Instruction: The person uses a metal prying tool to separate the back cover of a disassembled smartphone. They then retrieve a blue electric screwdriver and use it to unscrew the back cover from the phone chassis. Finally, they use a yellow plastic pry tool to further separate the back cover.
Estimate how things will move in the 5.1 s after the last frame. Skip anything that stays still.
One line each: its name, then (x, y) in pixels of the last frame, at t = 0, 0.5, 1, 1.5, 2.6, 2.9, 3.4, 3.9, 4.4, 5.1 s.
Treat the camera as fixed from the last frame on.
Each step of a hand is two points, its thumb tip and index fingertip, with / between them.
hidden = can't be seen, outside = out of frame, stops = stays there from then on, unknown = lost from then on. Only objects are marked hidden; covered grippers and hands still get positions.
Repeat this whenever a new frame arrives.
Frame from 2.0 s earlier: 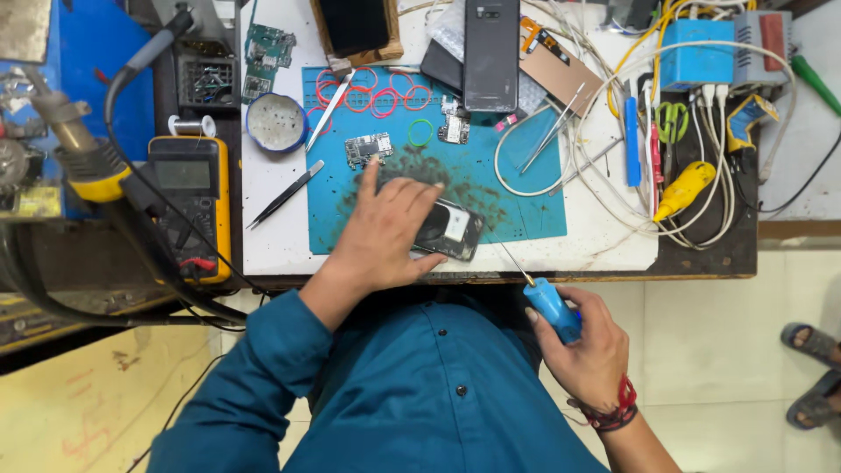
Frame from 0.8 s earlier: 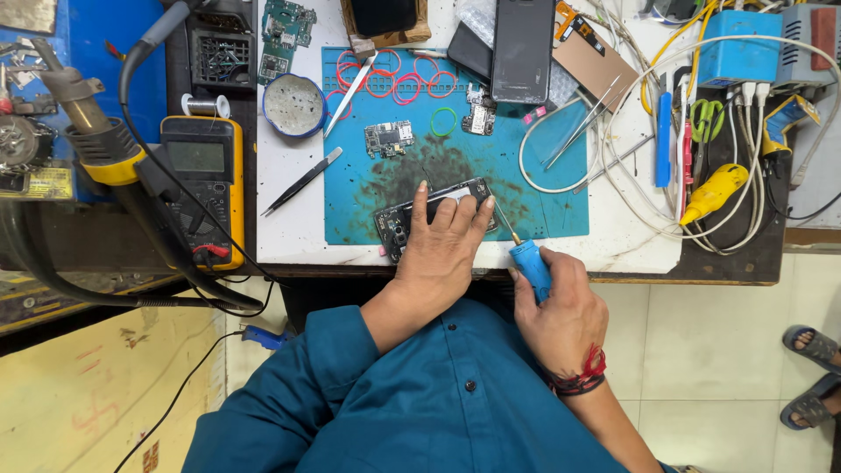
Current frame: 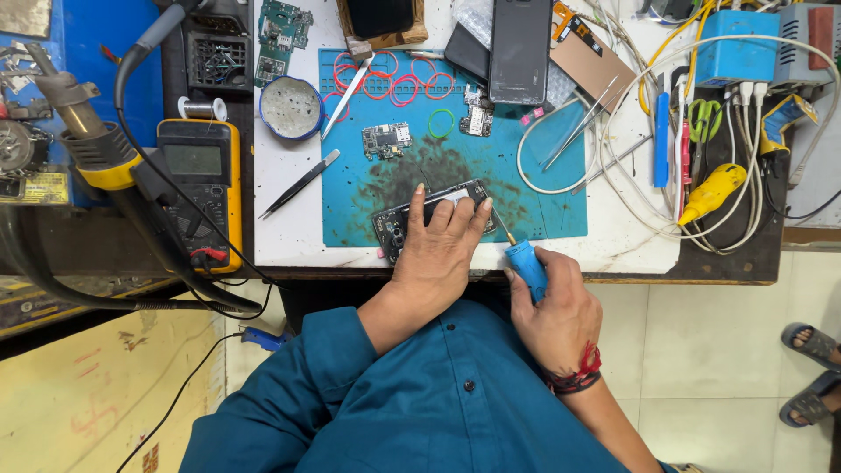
blue electric rotary tool: (528, 269) (529, 263) (554, 266) (545, 261) (489, 282) (487, 284) (486, 285) (485, 285) (479, 278) (474, 276)
black phone back cover: (519, 50) (519, 50) (523, 37) (506, 101) (427, 169) stops
left hand: (462, 249)/(485, 197) (461, 248)/(483, 198) (546, 54)/outside (502, 131)/(524, 88) (330, 138)/(468, 127) (322, 145)/(459, 132) (323, 146)/(457, 130) (327, 145)/(460, 131) (329, 152)/(453, 131) (347, 158)/(445, 125)
right hand: (513, 273)/(536, 251) (511, 267)/(537, 247) (536, 269)/(562, 249) (528, 267)/(553, 241) (474, 294)/(499, 264) (474, 294)/(501, 265) (472, 296)/(498, 266) (472, 296)/(499, 266) (465, 291)/(492, 260) (459, 289)/(486, 255)

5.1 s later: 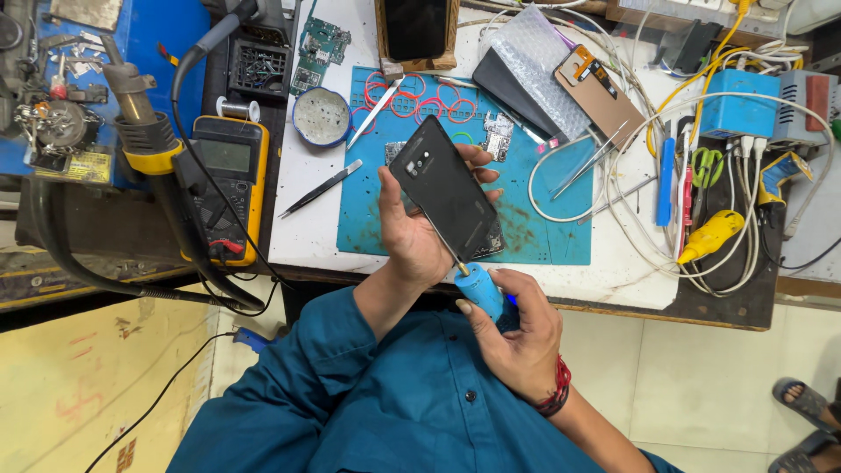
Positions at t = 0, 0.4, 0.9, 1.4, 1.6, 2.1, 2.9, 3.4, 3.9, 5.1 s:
blue electric rotary tool: (481, 292) (476, 291) (471, 290) (469, 290) (469, 289) (497, 266) (521, 267) (516, 279) stops
black phone back cover: (443, 188) (445, 192) (448, 197) (450, 200) (452, 203) (456, 216) (457, 234) stops
left hand: (374, 168)/(468, 147) (379, 173)/(470, 151) (386, 181)/(471, 155) (388, 187)/(473, 160) (394, 191)/(475, 162) (400, 213)/(484, 179) (398, 200)/(492, 196) (393, 204)/(487, 192) (398, 213)/(491, 195) (398, 213)/(491, 193)
right hand: (465, 304)/(494, 273) (459, 302)/(487, 270) (454, 303)/(481, 270) (451, 303)/(480, 268) (452, 302)/(480, 267) (478, 275)/(505, 249) (505, 272)/(541, 249) (498, 283)/(533, 260) stops

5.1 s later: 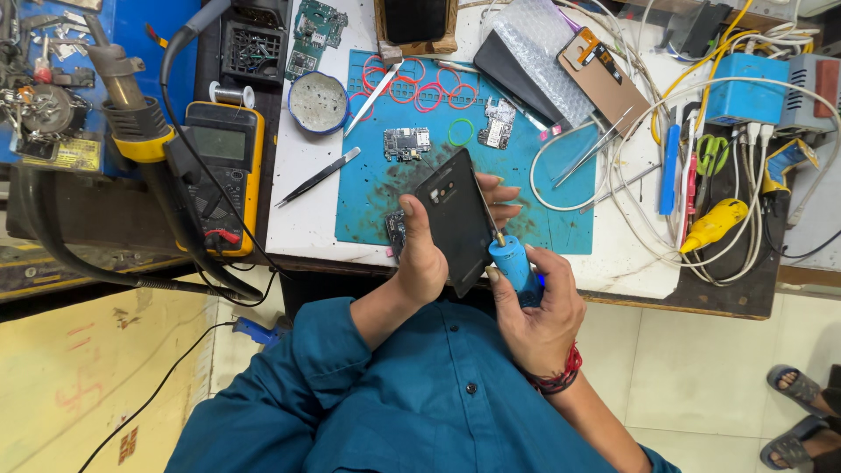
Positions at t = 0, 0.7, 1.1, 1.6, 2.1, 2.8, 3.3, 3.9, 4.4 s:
blue electric rotary tool: (513, 265) (514, 283) (516, 288) stops
black phone back cover: (453, 222) (442, 214) (437, 213) stops
left hand: (397, 200)/(492, 180) (375, 190)/(477, 170) (364, 187)/(471, 166) (362, 186)/(470, 165) (364, 187)/(470, 168) (361, 185)/(468, 167) stops
right hand: (495, 271)/(530, 247) (495, 286)/(528, 265) (496, 291)/(531, 270) (499, 293)/(534, 271) (497, 291)/(531, 270) stops

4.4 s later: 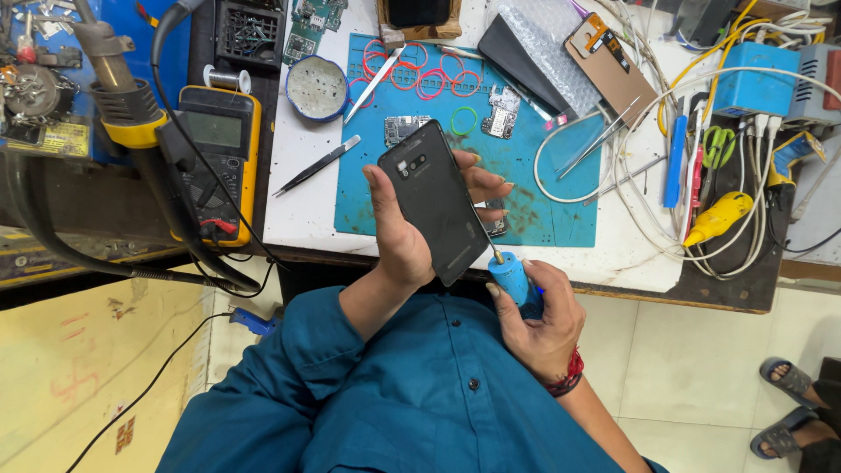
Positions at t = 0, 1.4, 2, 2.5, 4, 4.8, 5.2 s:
blue electric rotary tool: (513, 281) (510, 291) (507, 295) (506, 296) (510, 287) (522, 288) (494, 302)
black phone back cover: (434, 202) (398, 181) (389, 178) (386, 177) (393, 178) (405, 180) (387, 170)
left hand: (359, 170)/(469, 159) (314, 157)/(428, 132) (302, 155)/(417, 127) (300, 155)/(415, 126) (306, 156)/(420, 131) (319, 159)/(434, 134) (296, 156)/(410, 121)
right hand: (493, 286)/(527, 263) (494, 297)/(526, 274) (491, 301)/(520, 278) (490, 303)/(519, 278) (494, 295)/(526, 274) (501, 291)/(533, 270) (481, 314)/(503, 285)

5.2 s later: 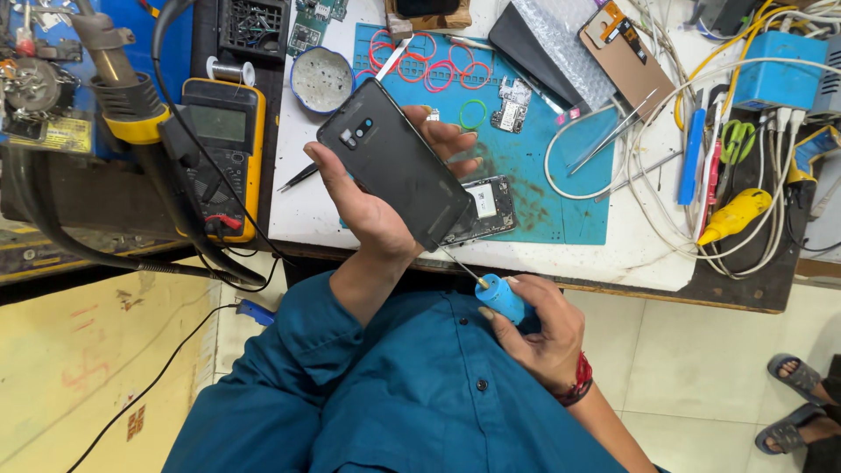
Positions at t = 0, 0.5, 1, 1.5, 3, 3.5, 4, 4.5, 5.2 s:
blue electric rotary tool: (502, 300) (498, 303) (490, 301) (484, 299) (641, 195) stops
black phone back cover: (394, 166) (382, 164) (373, 166) (378, 172) (430, 193) (517, 247) (531, 246) (547, 245) (548, 251)
left hand: (301, 150)/(418, 114) (289, 166)/(402, 119) (285, 191)/(379, 121) (295, 205)/(384, 126) (366, 146)/(469, 144) (479, 203)/(507, 208) (498, 215)/(506, 226) (506, 236)/(518, 226) (508, 225)/(513, 216)
right hand: (488, 311)/(511, 283) (482, 315)/(505, 285) (474, 315)/(498, 281) (467, 315)/(490, 278) (451, 352)/(464, 288) (515, 248)/(499, 236) (519, 253)/(505, 241) (539, 248)/(528, 238) (533, 253)/(527, 244)

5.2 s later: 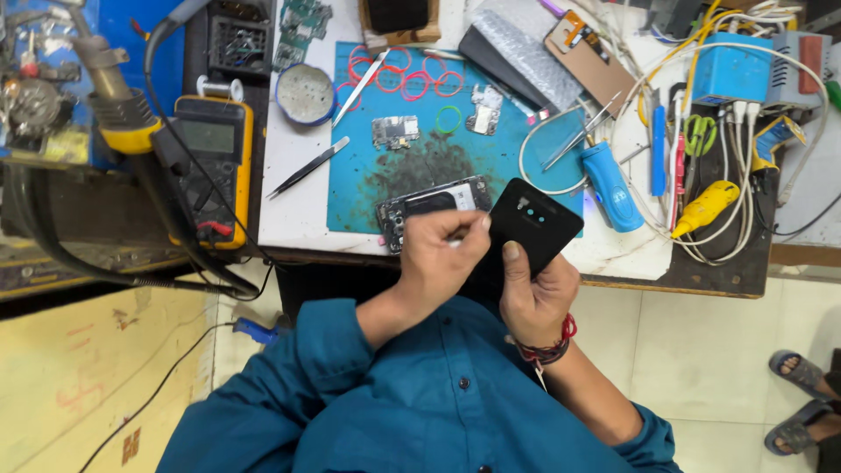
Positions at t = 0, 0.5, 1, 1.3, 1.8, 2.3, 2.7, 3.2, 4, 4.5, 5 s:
black phone back cover: (524, 240) (539, 234) (517, 251) (537, 241) (574, 215) (587, 216) (531, 86) (526, 54) stops
left hand: (487, 220)/(492, 212) (487, 243)/(494, 245) (498, 201)/(506, 191) (492, 237)/(497, 231) (489, 234)/(498, 224) (494, 258)/(499, 254) (445, 267)/(445, 277) (432, 231)/(472, 216) (416, 257)/(374, 190) (416, 256)/(379, 195) (414, 254)/(382, 189)
right hand: (512, 246)/(507, 238) (536, 236)/(529, 237) (508, 258)/(504, 249) (535, 244)/(528, 242) (565, 226)/(558, 215) (600, 215)/(591, 198) (531, 87)/(517, 87) (419, 267)/(415, 206) (424, 253)/(443, 184) (471, 287)/(493, 238) (460, 289)/(464, 267)

